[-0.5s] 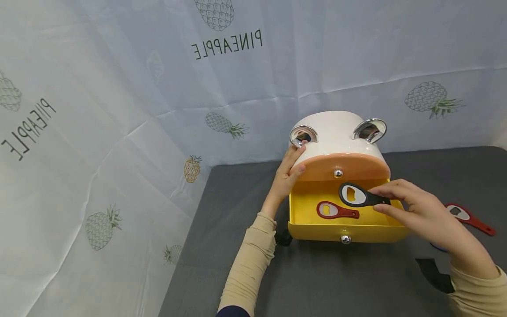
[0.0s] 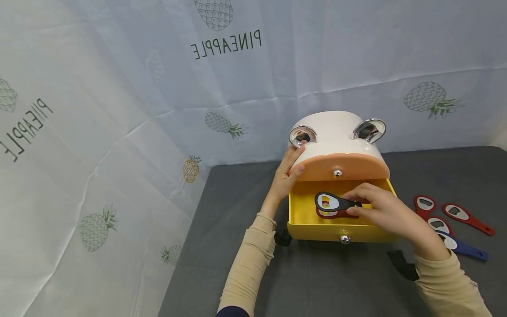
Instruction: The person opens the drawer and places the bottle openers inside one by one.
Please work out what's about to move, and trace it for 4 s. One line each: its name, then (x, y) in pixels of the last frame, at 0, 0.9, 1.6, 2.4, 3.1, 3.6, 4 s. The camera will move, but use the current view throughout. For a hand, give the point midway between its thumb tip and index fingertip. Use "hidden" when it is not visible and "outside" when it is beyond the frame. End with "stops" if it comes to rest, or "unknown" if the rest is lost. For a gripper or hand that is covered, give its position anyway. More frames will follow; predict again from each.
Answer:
right hand: (348, 208) (346, 212) (347, 213) (348, 203) (405, 188) (444, 195) (467, 212)

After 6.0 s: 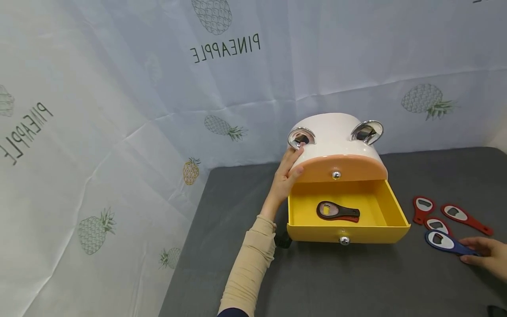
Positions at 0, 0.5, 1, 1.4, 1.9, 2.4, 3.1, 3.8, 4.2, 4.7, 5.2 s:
blue bottle opener: hidden (452, 239) (453, 225) (448, 210) (423, 197) (376, 196) (340, 200) (334, 205) (335, 207) stops

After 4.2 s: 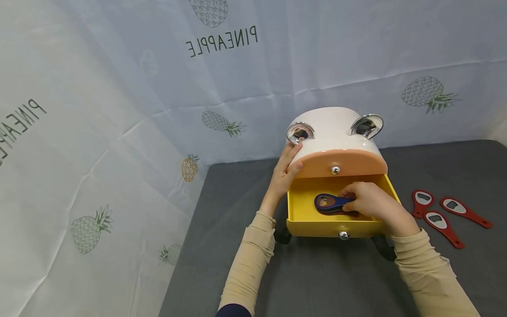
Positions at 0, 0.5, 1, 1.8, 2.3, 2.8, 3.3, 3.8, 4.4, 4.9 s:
right hand: (343, 206) (344, 209) (342, 202) (361, 190) (380, 222) (362, 249) (346, 240) (346, 236) (344, 224) (342, 228)

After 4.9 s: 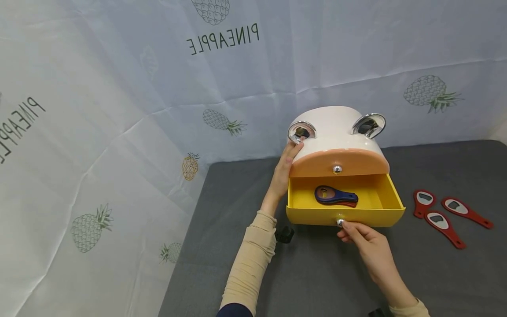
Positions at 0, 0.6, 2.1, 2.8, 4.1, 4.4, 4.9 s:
yellow drawer: (344, 203) (344, 202) (338, 184) stops
left hand: (297, 150) (297, 150) (307, 158) stops
right hand: (344, 227) (343, 228) (336, 191) (338, 204) (335, 205) stops

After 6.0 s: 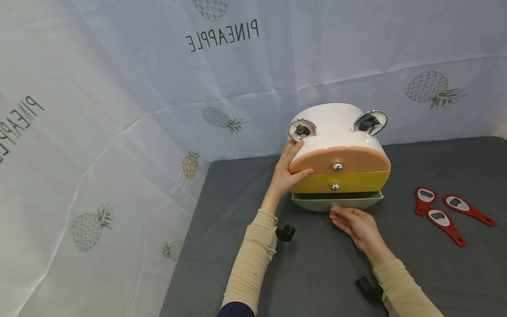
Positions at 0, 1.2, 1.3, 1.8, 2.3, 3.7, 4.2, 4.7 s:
gray-green drawer: (337, 202) (343, 217) stops
right hand: (337, 210) (344, 241) (344, 242) (344, 246) (350, 252) (464, 225) unknown

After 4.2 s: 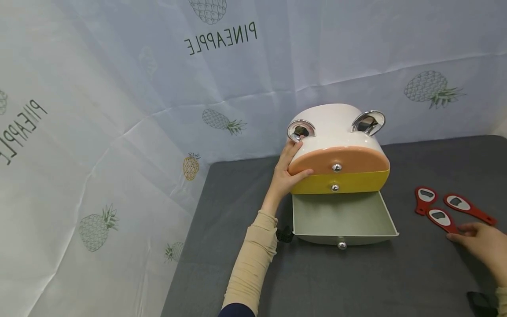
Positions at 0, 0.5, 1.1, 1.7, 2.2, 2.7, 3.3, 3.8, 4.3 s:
red bottle opener: hidden hidden (447, 215) (433, 201) (396, 196) (360, 195) (345, 202) (336, 210) (330, 213)

